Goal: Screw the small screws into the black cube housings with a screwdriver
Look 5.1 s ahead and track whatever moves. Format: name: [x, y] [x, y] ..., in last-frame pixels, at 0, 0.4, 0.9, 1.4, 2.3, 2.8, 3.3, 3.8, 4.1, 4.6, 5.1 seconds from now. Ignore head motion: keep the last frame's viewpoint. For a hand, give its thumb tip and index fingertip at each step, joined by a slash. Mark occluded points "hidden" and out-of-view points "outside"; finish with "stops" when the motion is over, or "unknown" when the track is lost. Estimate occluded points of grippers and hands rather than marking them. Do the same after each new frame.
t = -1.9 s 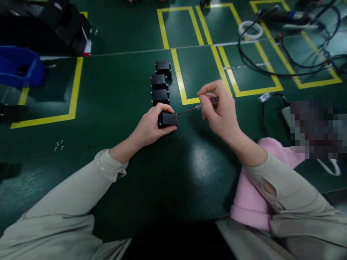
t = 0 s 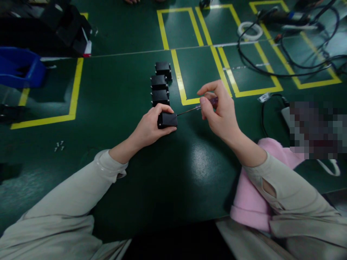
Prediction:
right hand: [199, 97]/[197, 97] [200, 96]/[196, 97] [199, 98]/[197, 97] [198, 100]/[197, 105] [194, 102]/[196, 109] [196, 101]/[196, 103] [196, 101]/[195, 101] [194, 103]/[196, 103] [195, 102]/[195, 102] stops

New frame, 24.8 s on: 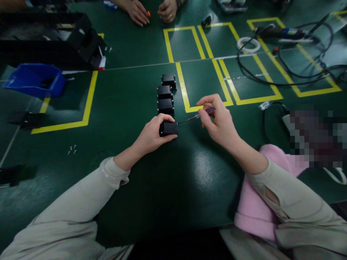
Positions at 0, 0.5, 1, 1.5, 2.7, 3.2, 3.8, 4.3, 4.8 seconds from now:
right hand: [199, 111]/[198, 108] [199, 111]/[199, 110] [197, 110]/[199, 114] [197, 109]/[198, 114] [197, 104]/[196, 102] stops

